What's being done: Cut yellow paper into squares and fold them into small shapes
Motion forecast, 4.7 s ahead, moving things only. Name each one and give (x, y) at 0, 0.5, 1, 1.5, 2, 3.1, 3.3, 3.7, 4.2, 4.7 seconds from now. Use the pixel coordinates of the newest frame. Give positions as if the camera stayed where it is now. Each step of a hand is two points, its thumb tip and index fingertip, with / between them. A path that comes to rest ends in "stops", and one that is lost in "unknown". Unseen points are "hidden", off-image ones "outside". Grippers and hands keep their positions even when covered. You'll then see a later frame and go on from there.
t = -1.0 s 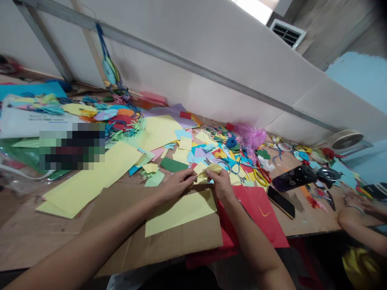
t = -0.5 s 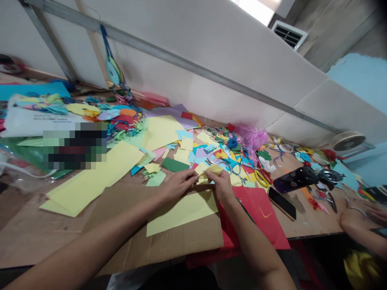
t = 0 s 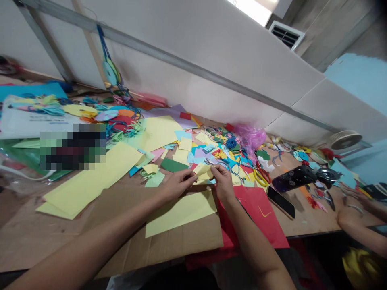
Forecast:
small yellow paper square: (204, 172) (204, 172) (201, 173) (194, 177) (192, 175) (193, 175) stops
left hand: (198, 177)/(192, 183) (198, 177)/(194, 185) (197, 170)/(193, 173) (195, 169)/(193, 173) (198, 175)/(197, 173) (199, 175)/(197, 174) (199, 175)/(197, 175) (197, 174)/(193, 174) (195, 179)/(196, 169) (197, 181)/(198, 172)
right hand: (209, 168)/(209, 170) (206, 171)/(208, 173) (206, 176)/(202, 172) (202, 180)/(195, 174) (199, 179)/(195, 178) (198, 176)/(201, 180) (196, 178)/(200, 182) (197, 180)/(194, 174) (199, 179)/(196, 176) (199, 177)/(199, 179)

